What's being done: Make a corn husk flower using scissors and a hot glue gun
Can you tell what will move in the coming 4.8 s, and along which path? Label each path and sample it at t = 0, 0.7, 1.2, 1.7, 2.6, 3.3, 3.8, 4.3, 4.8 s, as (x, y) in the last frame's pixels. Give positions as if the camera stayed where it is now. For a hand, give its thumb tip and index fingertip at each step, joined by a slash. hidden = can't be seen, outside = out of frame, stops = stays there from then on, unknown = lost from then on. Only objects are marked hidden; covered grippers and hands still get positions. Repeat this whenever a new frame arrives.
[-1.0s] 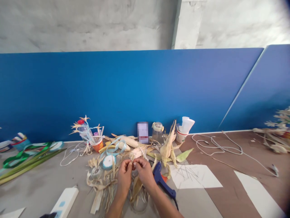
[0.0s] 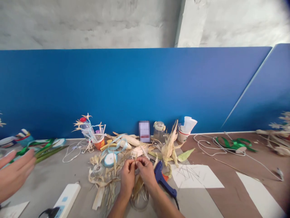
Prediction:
right hand: (137, 162)/(135, 163) (140, 160)/(138, 162) (141, 161)/(141, 163) (138, 161)/(137, 165) (140, 159)/(141, 160) (140, 161)/(141, 163) stops

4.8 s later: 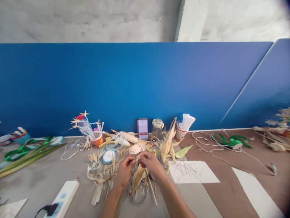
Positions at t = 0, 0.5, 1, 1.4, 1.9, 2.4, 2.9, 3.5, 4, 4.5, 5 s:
left hand: (136, 160)/(136, 161) (137, 161)/(137, 163) (136, 162)/(136, 163) (135, 163)/(135, 165) (135, 162)/(135, 164) (135, 163)/(135, 165) (136, 164)/(135, 165) (137, 165)/(136, 166) (136, 165)/(137, 167) (134, 163)/(135, 164) (134, 163)/(134, 165)
right hand: (138, 156)/(139, 160) (140, 160)/(139, 161) (140, 162)/(140, 161) (139, 162)/(139, 162) (137, 158)/(138, 162) (137, 159)/(139, 162) (139, 151)/(140, 160) (140, 164)/(138, 163) (136, 159)/(139, 163) stops

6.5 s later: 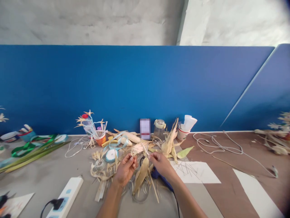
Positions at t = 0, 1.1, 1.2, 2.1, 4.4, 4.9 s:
left hand: (134, 158)/(132, 159) (130, 153)/(131, 155) (130, 153)/(131, 155) (134, 156)/(134, 155) (136, 157)/(137, 158) (138, 159)/(140, 158)
right hand: (149, 156)/(151, 161) (150, 151)/(150, 153) (150, 154)/(149, 156) (139, 152)/(139, 157) (138, 156)/(140, 159) (140, 153)/(142, 157)

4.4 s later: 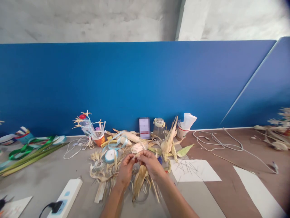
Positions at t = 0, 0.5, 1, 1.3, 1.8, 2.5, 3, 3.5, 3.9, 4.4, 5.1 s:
small rolled husk flower piece: (136, 156) (137, 155) (136, 154) (134, 154) (123, 150) (126, 150) (127, 151) (126, 151) (127, 152) (128, 152) (130, 153)
broad tan corn husk leaf: (140, 179) (140, 179) (140, 179) (140, 179) (140, 179) (136, 187) (137, 188) (146, 152) (143, 153) (151, 150) (155, 154)
left hand: (135, 158)/(136, 158) (137, 159)/(139, 158) (134, 156)/(135, 157) (131, 154)/(132, 154) (126, 153)/(127, 153) (128, 153)/(129, 154) (130, 154)/(131, 155) (129, 154)/(129, 154) (130, 155)/(129, 154) (133, 157)/(132, 155) (134, 157)/(134, 156)
right hand: (138, 156)/(139, 159) (139, 153)/(141, 158) (142, 150)/(144, 154) (140, 152)/(142, 157) (134, 170)/(133, 173) (143, 180)/(138, 180) (143, 174)/(140, 175) (154, 151)/(152, 153) (149, 153)/(147, 151) (155, 149)/(155, 142) (146, 168)/(146, 169)

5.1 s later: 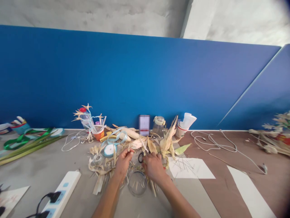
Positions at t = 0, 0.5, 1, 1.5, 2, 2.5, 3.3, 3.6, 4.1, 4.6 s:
small rolled husk flower piece: (129, 148) (128, 148) (127, 148) (134, 153) hidden hidden hidden hidden hidden hidden
small pale green husk piece: hidden hidden hidden (139, 158) (134, 157) (136, 150) (135, 147) (137, 152) (138, 154) (141, 152)
long thin pale stick: (153, 187) (153, 187) (147, 182) (144, 179) stops
narrow tan husk strip: hidden hidden hidden (145, 165) (150, 159) hidden hidden hidden hidden hidden
left hand: (133, 152)/(134, 151) (132, 150)/(133, 154) (129, 149)/(130, 152) (139, 155)/(140, 154) (137, 153)/(135, 158) (135, 152)/(136, 153) (135, 151)/(133, 155) (136, 152)/(134, 154) (135, 151)/(136, 152) (138, 153)/(137, 155)

